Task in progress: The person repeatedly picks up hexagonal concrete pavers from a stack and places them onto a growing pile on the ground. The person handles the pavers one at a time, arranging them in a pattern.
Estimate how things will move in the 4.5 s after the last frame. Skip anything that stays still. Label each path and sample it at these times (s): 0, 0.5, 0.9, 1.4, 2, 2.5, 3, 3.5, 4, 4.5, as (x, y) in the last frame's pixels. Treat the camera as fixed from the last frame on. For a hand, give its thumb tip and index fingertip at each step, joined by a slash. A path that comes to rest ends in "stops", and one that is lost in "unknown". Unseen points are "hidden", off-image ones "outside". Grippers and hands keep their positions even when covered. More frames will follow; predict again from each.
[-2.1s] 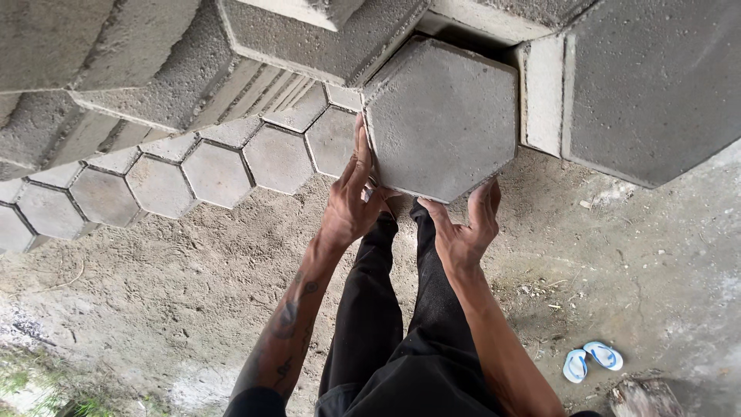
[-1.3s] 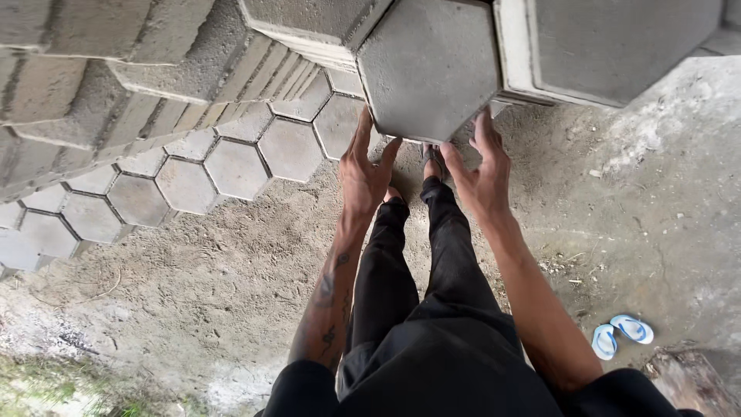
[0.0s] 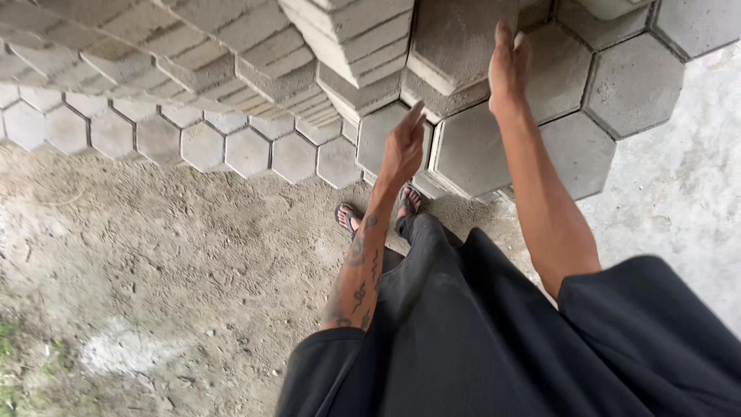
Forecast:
brownish-gray hexagonal concrete paver: (461, 41) (472, 53) (471, 68) (484, 94) (470, 104) (349, 229) (297, 416) (288, 416) (342, 302) (384, 191)
left hand: (420, 125)/(421, 102) (447, 111)/(422, 87) (436, 126)/(438, 116) (425, 138)/(411, 128) (475, 169)/(411, 120) (390, 263)/(320, 234) (313, 384)/(325, 388) (303, 384)/(311, 383) (349, 278)/(339, 271) (374, 232)/(348, 162)
right hand: (505, 27)/(522, 32) (517, 68)/(517, 72) (523, 47)/(528, 40) (522, 129)/(543, 67) (488, 160)/(504, 70) (399, 248)/(384, 168) (306, 371)/(326, 338) (304, 367)/(330, 339) (365, 261)/(397, 265) (385, 225)/(438, 179)

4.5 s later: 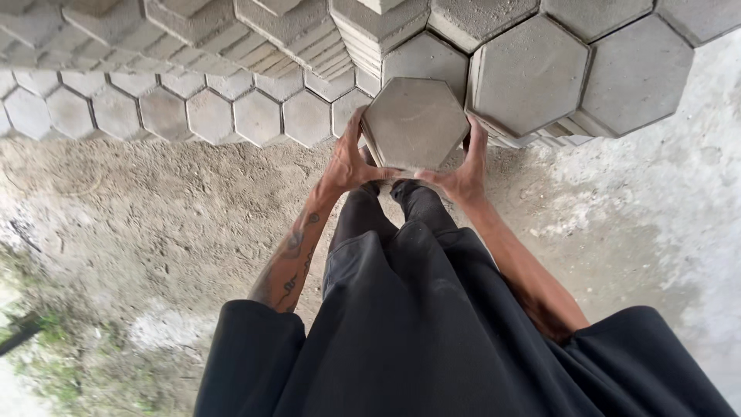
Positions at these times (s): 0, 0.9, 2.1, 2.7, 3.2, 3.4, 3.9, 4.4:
brownish-gray hexagonal concrete paver: (415, 123) (425, 96) (427, 72) (419, 74) stops
left hand: (401, 180)/(364, 102) (393, 136)/(373, 91) (395, 115)/(378, 78) (378, 95)/(380, 85) outside outside unknown
right hand: (413, 171)/(470, 110) (409, 141)/(454, 125) (464, 121)/(458, 120) (449, 117)/(463, 123) outside outside unknown

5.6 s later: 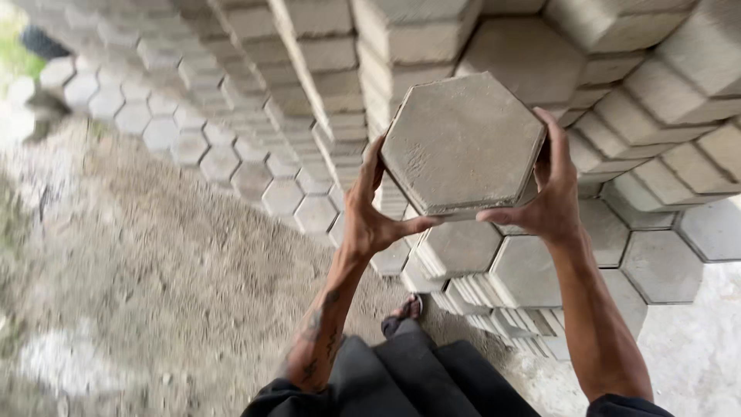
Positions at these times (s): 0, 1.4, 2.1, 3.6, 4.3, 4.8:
gray hexagonal concrete paver: (463, 145) (280, 347) (364, 270) (344, 223) (342, 225) (352, 231)
left hand: (441, 229)/(379, 133) (263, 347)/(257, 346) (354, 252)/(346, 259) (341, 233)/(352, 231) (324, 212)/(319, 217) (335, 221)/(337, 223)
right hand: (478, 227)/(540, 108) (275, 339)/(298, 342) (362, 263)/(391, 272) (376, 253)/(375, 255) (360, 228)/(367, 230) (363, 224)/(371, 236)

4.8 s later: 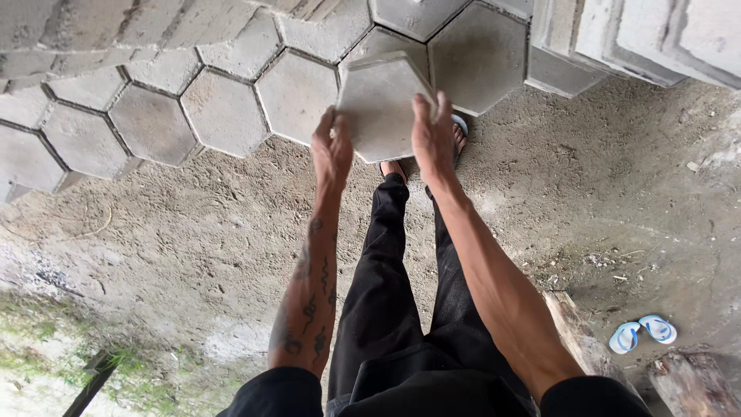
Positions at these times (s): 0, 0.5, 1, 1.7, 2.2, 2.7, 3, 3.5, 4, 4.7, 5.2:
gray hexagonal concrete paver: (386, 107) (488, 56) (491, 30) (501, 41) stops
left hand: (343, 118)/(345, 111) (442, 53)/(440, 29) (440, 68)/(447, 64) (433, 159)/(433, 154) (606, 270)/(587, 225) unknown
right hand: (416, 95)/(438, 94) (524, 80)/(545, 72) (501, 85)/(502, 83) (534, 145)/(520, 139) outside unknown

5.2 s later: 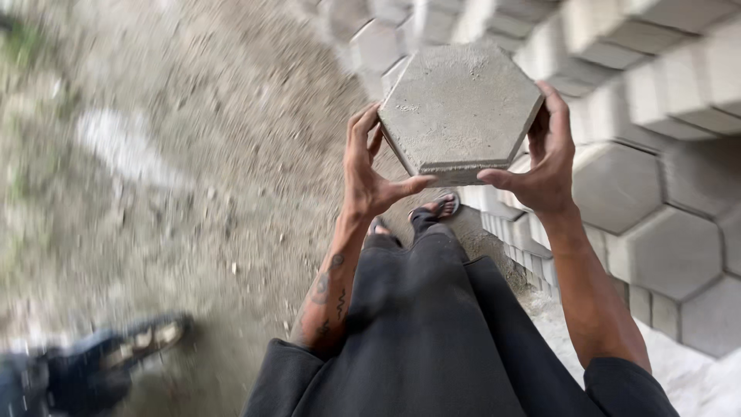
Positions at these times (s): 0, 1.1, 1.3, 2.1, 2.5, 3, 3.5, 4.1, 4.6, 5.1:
gray hexagonal concrete paver: (460, 112) (412, 199) (415, 211) (488, 176) (484, 181) (497, 174) stops
left hand: (432, 181)/(381, 105) (407, 188)/(389, 177) (410, 199)/(392, 189) (474, 156)/(481, 149) (475, 160)/(478, 149) (480, 164)/(480, 165) (483, 156)/(488, 155) (491, 162)/(492, 158) (478, 213)/(486, 210) (500, 222)/(507, 208)
right hand: (486, 178)/(536, 84) (424, 196)/(434, 210) (433, 203)/(445, 221) (461, 190)/(504, 203) (457, 194)/(495, 213) (466, 186)/(491, 200) (472, 183)/(497, 196) (499, 191)/(502, 195) (519, 261)/(511, 247) (519, 256)/(512, 240)

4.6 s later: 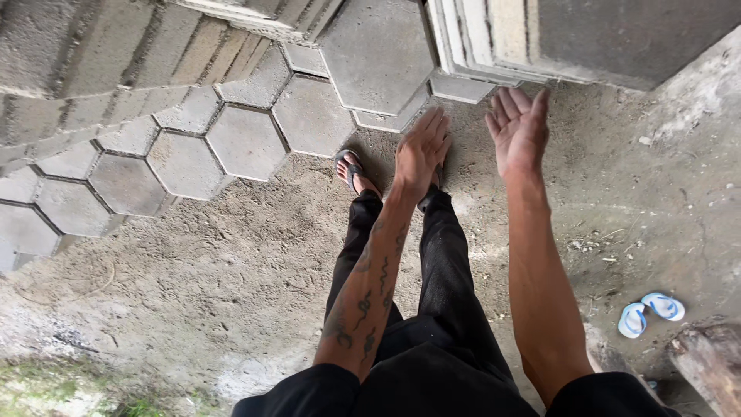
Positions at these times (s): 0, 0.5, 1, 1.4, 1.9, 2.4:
left hand: (429, 133)/(432, 105) (463, 99)/(444, 61) (437, 96)/(440, 80) (325, 89)/(331, 104) (335, 94)/(319, 57) (365, 214)/(370, 192)
right hand: (551, 95)/(516, 84) (542, 84)/(506, 74) (551, 77)/(498, 80) (422, 106)/(421, 94) (400, 109)/(396, 112) (451, 198)/(444, 181)

